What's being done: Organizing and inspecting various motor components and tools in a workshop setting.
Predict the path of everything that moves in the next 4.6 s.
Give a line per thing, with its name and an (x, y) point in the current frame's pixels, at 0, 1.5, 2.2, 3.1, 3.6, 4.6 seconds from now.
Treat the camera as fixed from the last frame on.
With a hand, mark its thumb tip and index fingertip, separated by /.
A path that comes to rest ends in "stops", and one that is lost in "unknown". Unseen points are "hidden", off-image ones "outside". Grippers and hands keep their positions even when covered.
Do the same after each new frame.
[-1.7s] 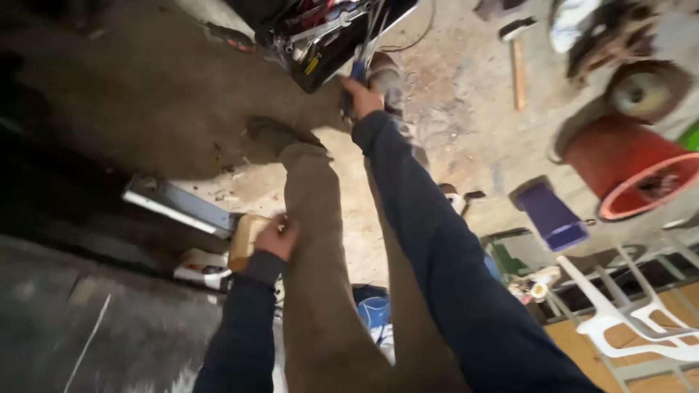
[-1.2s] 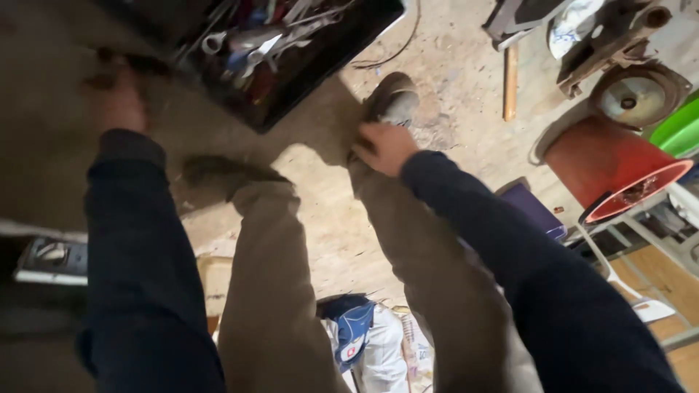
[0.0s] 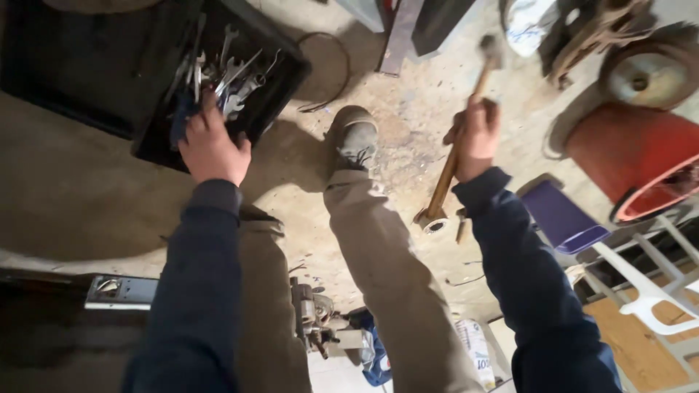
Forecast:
hammer with light wooden handle: (481, 87) outside hidden hidden hidden hidden
left hand: (243, 132)/(208, 89) (216, 297)/(212, 281) outside outside outside outside
right hand: (475, 95)/(475, 95) (383, 130)/(363, 97) outside outside outside outside

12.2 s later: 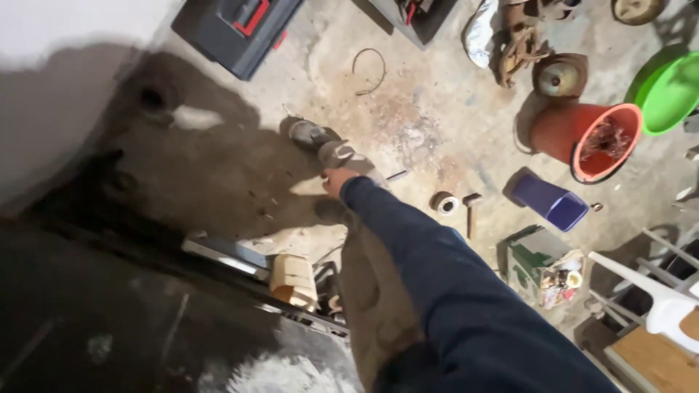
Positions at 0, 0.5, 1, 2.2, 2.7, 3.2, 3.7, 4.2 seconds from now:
right hand: (324, 183)/(323, 176) (413, 201)/(415, 189) (386, 210)/(377, 199) outside outside outside outside outside

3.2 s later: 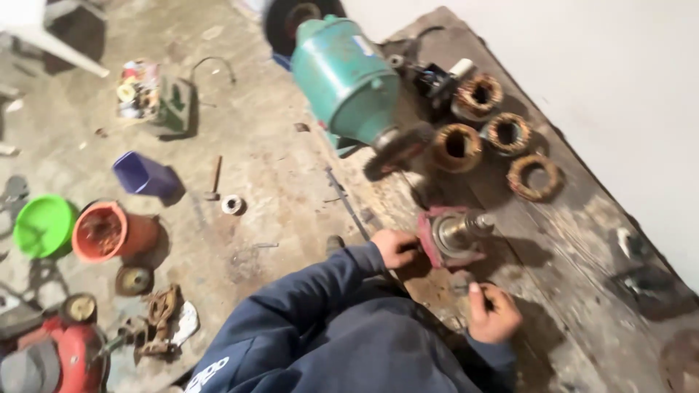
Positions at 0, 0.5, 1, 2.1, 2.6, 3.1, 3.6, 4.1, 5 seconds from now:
red pump housing with shaft and brass valve: (453, 237) (491, 255) (606, 219) (569, 71) (463, 30) (465, 37) stops
left hand: (413, 253)/(417, 245) (407, 264)/(412, 253) (406, 263)/(412, 256) (405, 263)/(408, 255) (404, 275)/(410, 274) (408, 273)/(413, 269) (411, 266)/(415, 257) (412, 267)/(416, 259) (412, 273)/(420, 264)
right hand: (475, 285)/(479, 290) (517, 315)/(523, 323) (617, 285)/(615, 292) (609, 115)/(614, 122) (501, 44)/(506, 48) (508, 54)/(503, 64) (526, 73)/(537, 53) (454, 68)/(461, 51) (512, 232)/(514, 225)

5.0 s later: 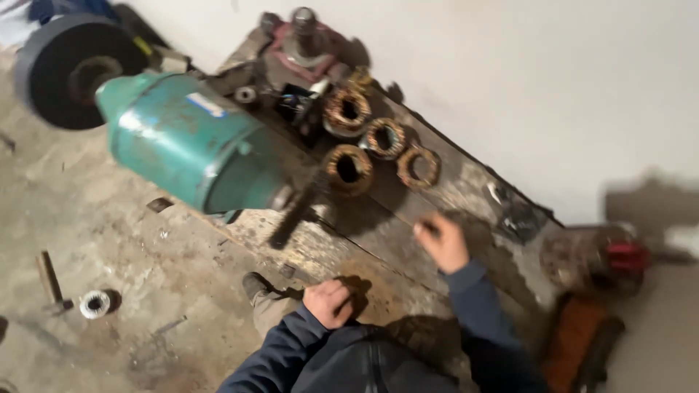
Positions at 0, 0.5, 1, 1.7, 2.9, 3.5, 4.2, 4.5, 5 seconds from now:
orange broom head: (579, 344) (579, 344) (579, 344) (496, 315) (344, 308) (453, 279) (403, 263) (265, 326) (223, 334)
left hand: (350, 306)/(353, 294) (352, 301)/(354, 291) (279, 353)/(281, 341) (272, 350)/(275, 337) (217, 375)/(219, 366) (177, 381)/(178, 373) outside (194, 368)/(195, 360) outside
right hand: (417, 228)/(415, 219) (421, 305)/(422, 295) (476, 321)/(487, 318) (487, 370)/(520, 355) (375, 359)/(388, 325) (453, 325)/(481, 306) (414, 311)/(438, 285) (308, 368)/(316, 334) (251, 351)/(280, 329)

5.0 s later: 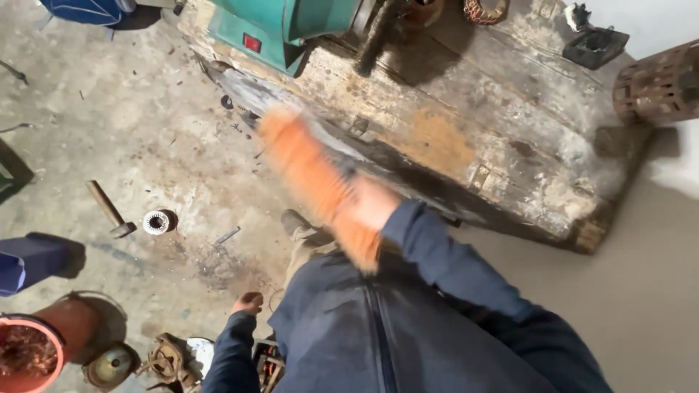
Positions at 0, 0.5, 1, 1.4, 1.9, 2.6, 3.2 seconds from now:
orange broom head: (319, 188) (483, 147) (542, 190) (457, 185) (406, 206) (631, 190) hidden
left hand: (265, 287)/(265, 284) (226, 272)/(229, 270) (237, 259)/(239, 257) (245, 247)/(247, 243) (288, 244)/(286, 240) (329, 257)/(322, 254) (220, 328)/(219, 326)
right hand: (349, 200)/(368, 182) (470, 173)/(491, 153) (510, 210)/(532, 193) (468, 232)/(488, 218) (437, 223)/(446, 204) (604, 206)/(596, 189) (285, 231)/(272, 208)

